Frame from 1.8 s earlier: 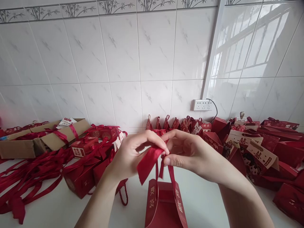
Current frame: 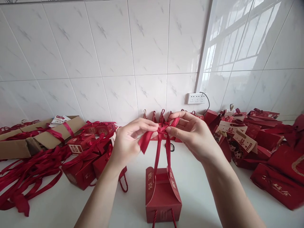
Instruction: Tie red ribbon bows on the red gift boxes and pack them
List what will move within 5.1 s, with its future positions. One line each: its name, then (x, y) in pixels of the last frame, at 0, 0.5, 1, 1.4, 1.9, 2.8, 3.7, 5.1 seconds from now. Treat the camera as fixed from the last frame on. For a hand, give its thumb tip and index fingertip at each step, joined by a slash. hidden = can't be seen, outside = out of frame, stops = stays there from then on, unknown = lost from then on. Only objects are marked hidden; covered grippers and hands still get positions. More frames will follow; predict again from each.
red gift box with rope handles and gold lettering: (163, 195) (163, 195) (163, 195) (163, 195) (164, 195) (163, 171) (162, 173) (163, 178)
red satin ribbon: (161, 130) (162, 153) (164, 174) (164, 176) (164, 180) (162, 161) (161, 163) (156, 168)
left hand: (156, 133)/(158, 131) (130, 148)/(127, 147) (117, 172)/(117, 170) (119, 189)/(123, 184) (155, 183)/(152, 193) (152, 160)/(149, 168) (149, 163)/(145, 170) (150, 167)/(148, 171)
right hand: (167, 128)/(169, 119) (192, 145)/(200, 140) (219, 178)/(227, 168) (211, 194)/(212, 183) (175, 180)/(175, 191) (172, 160)/(175, 167) (174, 163)/(179, 169) (169, 163)/(167, 163)

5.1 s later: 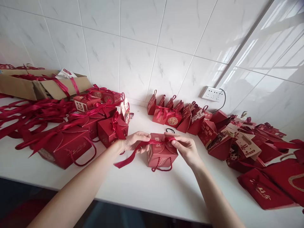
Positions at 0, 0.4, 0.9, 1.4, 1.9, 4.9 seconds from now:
red gift box with tied bow: (112, 131) (112, 131) (112, 131) (114, 132) (142, 163) outside
left hand: (152, 140)/(148, 143) (156, 139)/(150, 142) (152, 133)/(150, 134) (116, 138)/(106, 115) (125, 181)/(135, 146) (169, 203)/(189, 193)
right hand: (172, 141)/(169, 141) (167, 136)/(162, 138) (164, 140)/(162, 142) (190, 134)/(182, 139) (152, 190)/(166, 141) outside

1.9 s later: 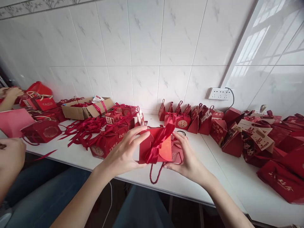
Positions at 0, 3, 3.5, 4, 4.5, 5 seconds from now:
red gift box with tied bow: (155, 146) outside outside hidden hidden hidden
left hand: (147, 159)/(150, 132) (184, 190)/(202, 182) (182, 182)/(201, 180) (185, 180)/(208, 179) (184, 180)/(208, 179) (195, 192)/(205, 188)
right hand: (165, 165)/(170, 134) outside outside outside outside/(301, 169) (286, 160)/(295, 154)

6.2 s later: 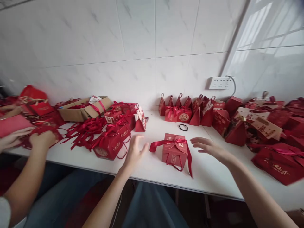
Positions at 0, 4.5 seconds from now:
red gift box with tied bow: (121, 130) (158, 161)
left hand: (145, 143)/(142, 140) (154, 178)/(129, 138)
right hand: (192, 143)/(190, 143) (184, 179)/(183, 136)

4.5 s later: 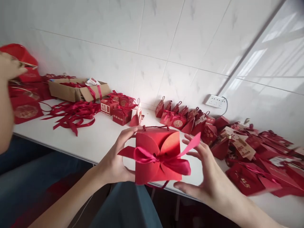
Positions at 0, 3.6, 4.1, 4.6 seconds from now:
red gift box with tied bow: (158, 156) outside hidden hidden
right hand: (178, 179)/(187, 138) outside unknown

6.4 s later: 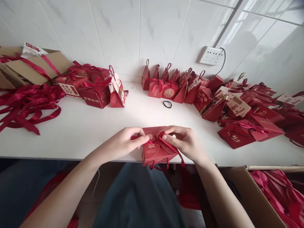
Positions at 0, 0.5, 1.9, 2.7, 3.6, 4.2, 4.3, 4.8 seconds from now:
red gift box with rope handles and gold lettering: (158, 147) (156, 149) (154, 150) (157, 154) (156, 149) (157, 149) (157, 148) (154, 149)
red satin ribbon: (158, 138) (154, 136) (151, 134) (156, 134) (155, 133) (156, 141) (155, 140) (154, 143)
left hand: (148, 137)/(141, 146) (146, 140)/(144, 146) (150, 133)/(150, 137) (156, 135)/(159, 143) (151, 135)/(152, 138) (144, 143)/(144, 148) stops
right hand: (161, 136)/(159, 139) (161, 135)/(158, 136) (158, 136)/(165, 126) (160, 134)/(160, 137) (164, 141)/(160, 143) (180, 147)/(170, 148) (182, 146)/(176, 147) (166, 143)/(172, 156)

